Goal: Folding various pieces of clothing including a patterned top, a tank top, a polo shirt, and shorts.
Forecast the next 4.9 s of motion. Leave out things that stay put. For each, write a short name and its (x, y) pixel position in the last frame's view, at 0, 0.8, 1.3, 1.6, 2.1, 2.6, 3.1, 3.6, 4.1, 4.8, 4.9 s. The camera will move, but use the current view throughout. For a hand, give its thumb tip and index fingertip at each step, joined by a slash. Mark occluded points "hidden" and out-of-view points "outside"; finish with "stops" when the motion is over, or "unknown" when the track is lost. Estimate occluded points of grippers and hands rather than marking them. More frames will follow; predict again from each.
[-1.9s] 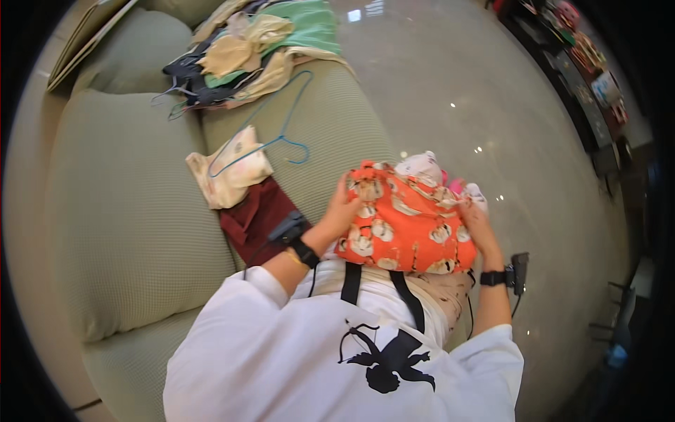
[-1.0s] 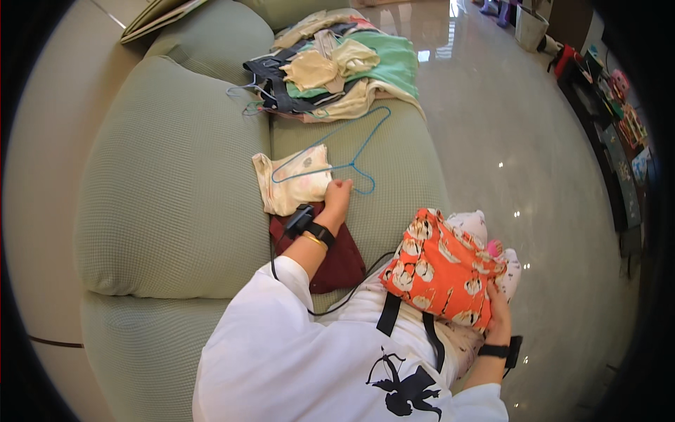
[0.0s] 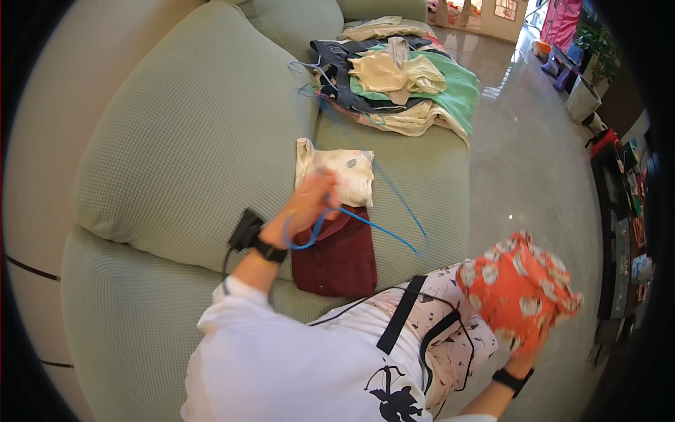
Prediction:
orange patterned garment: (517, 287) (320, 169) stops
blue wire hanger: (361, 195) (379, 193) (546, 307) outside outside hidden hidden hidden hidden hidden hidden
pale yellow underwear: (424, 75) (424, 75) (424, 75) (424, 75) (424, 75) (424, 75) (424, 75) (424, 75) (430, 78) (428, 232) (432, 232)
peach cream underwear: (378, 72) (378, 72) (378, 72) (378, 72) (378, 72) (378, 72) (378, 72) (378, 72) (378, 76) (410, 192) (416, 197)
left hand: (326, 175)/(334, 180) (363, 173)/(379, 185) (471, 359)/(485, 355) outside (438, 418)/(437, 421) (451, 393)/(452, 396) (432, 190)/(437, 186) (354, 108)/(342, 99) (414, 101)/(418, 89) (398, 235)/(397, 236) (411, 185)/(410, 183)
right hand: (544, 312)/(539, 297) (402, 298)/(414, 260) (457, 324)/(464, 318) (447, 403)/(451, 406) outside outside (477, 286)/(488, 276) (484, 304)/(480, 305) stops

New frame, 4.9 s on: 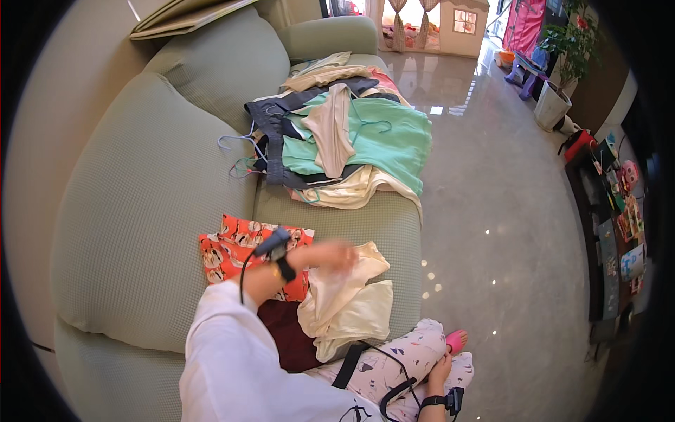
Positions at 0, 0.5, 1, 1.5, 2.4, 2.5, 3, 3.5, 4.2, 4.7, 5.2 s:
teal wire hanger: (359, 129) (357, 124) (534, 333) (512, 405) outside hidden outside hidden hidden hidden hidden
pale pinkish-beige tank top: (331, 131) (332, 129) (517, 320) (506, 412) (419, 406) (423, 410) (443, 410) outside outside (429, 417) outside
left hand: (347, 260)/(349, 256) (345, 183)/(343, 179) (429, 365)/(432, 363) (475, 377)/(476, 370) (463, 339)/(458, 336) (460, 345)/(455, 340) (439, 351)/(440, 349) (441, 393)/(448, 396) (418, 353)/(427, 355) (362, 349)/(364, 342) (400, 325)/(411, 324)
right hand: (443, 356)/(443, 353) (439, 360)/(439, 357) (495, 340)/(502, 331) outside/(490, 420) unknown

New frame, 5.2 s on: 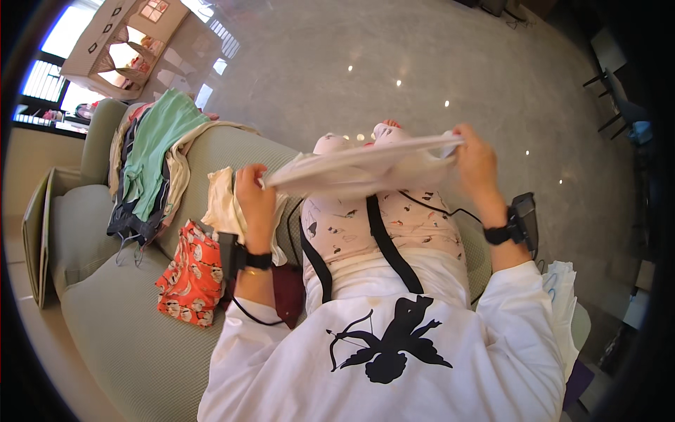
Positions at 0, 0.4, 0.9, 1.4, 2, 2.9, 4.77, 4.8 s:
pale pinkish-beige tank top: (364, 169) (363, 166) (370, 200) (368, 181) (370, 181) (370, 189) (334, 160) (333, 158)
left hand: (261, 177)/(261, 166) (277, 198)/(280, 175) (355, 170)/(351, 161) (346, 126)/(343, 124) (355, 133)/(356, 119) (307, 201)/(293, 196) (302, 149)/(301, 149) (299, 149)/(298, 150)
right hand: (461, 143)/(454, 134) (472, 187)/(457, 172) (393, 168)/(399, 155) (398, 170)/(400, 165) (398, 165)/(401, 165) (439, 192)/(445, 192) (317, 197)/(325, 162) (316, 195)/(324, 162)

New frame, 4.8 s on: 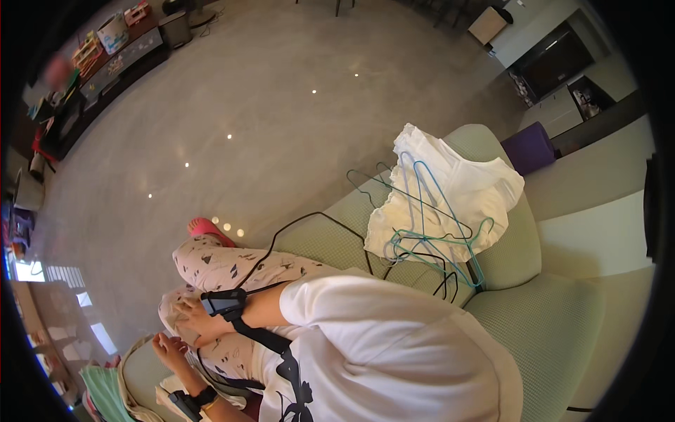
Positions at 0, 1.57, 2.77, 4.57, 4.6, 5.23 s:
pale yellow underwear: hidden (185, 402) (185, 349) (172, 367) (169, 369) (182, 333)
left hand: (161, 332)/(163, 332) (189, 358)/(183, 356) (212, 359)/(197, 354) (181, 313)/(177, 310) (179, 316)/(173, 314) (182, 332)/(165, 333)

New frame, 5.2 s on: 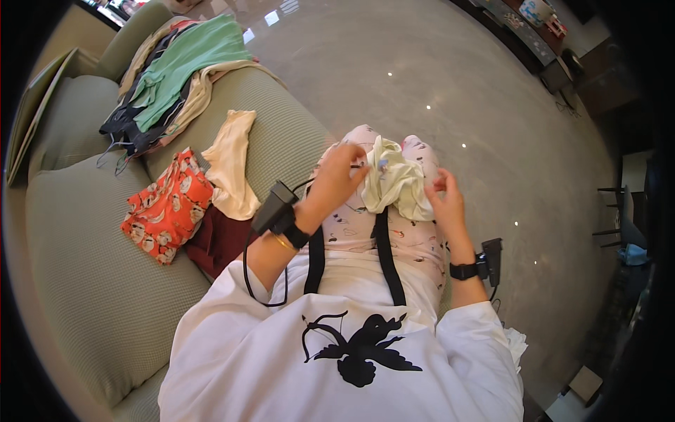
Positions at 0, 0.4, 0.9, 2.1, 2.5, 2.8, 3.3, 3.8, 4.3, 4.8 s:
pale yellow underwear: (395, 179) (404, 182) (431, 178) (391, 151) (395, 197) (393, 198) (372, 110) (358, 177) (363, 180) (352, 190)
left hand: (365, 163)/(360, 142) (381, 211)/(383, 198) (380, 156)/(380, 150) (316, 151)/(314, 122) (361, 248)/(363, 214) (335, 242)/(351, 225) (342, 130)/(318, 122) (324, 206)/(318, 199) (370, 137)/(355, 128) (327, 173)/(330, 168)
right hand: (428, 186)/(437, 175) (436, 224)/(432, 211) (486, 181)/(489, 185) (469, 157)/(468, 153) (441, 221)/(447, 207) (387, 261)/(389, 242) (443, 149)/(434, 131) (385, 222)/(384, 213) (390, 158)/(391, 159) (394, 195)/(391, 187)

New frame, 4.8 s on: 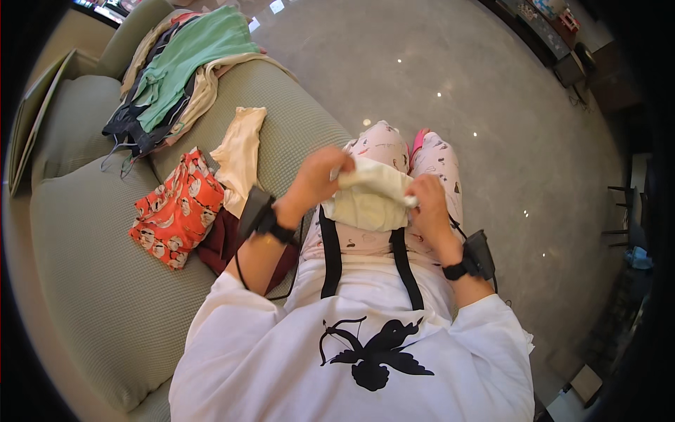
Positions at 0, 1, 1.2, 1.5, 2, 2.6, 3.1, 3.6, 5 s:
pale yellow underwear: (371, 195) (332, 195) (333, 180) (328, 177) (216, 117) stops
peach cream underwear: (239, 158) (239, 158) (239, 158) (239, 158) (239, 158) (363, 170) (379, 191) (377, 190) (418, 259)
left hand: (344, 176)/(347, 171) (327, 201)/(324, 195) (353, 223)/(343, 190) (325, 181)/(323, 160) (221, 135)/(210, 133) (337, 134)/(339, 122) (335, 227)/(350, 219) (401, 222)/(397, 221) (418, 270)/(450, 225)
right hand: (414, 197)/(410, 189) (354, 212)/(337, 185) (371, 213)/(345, 187) (354, 166)/(350, 153) (371, 175)/(368, 165) (381, 149)/(378, 123) (420, 248)/(415, 239) (409, 237)/(417, 218) (412, 277)/(403, 245)

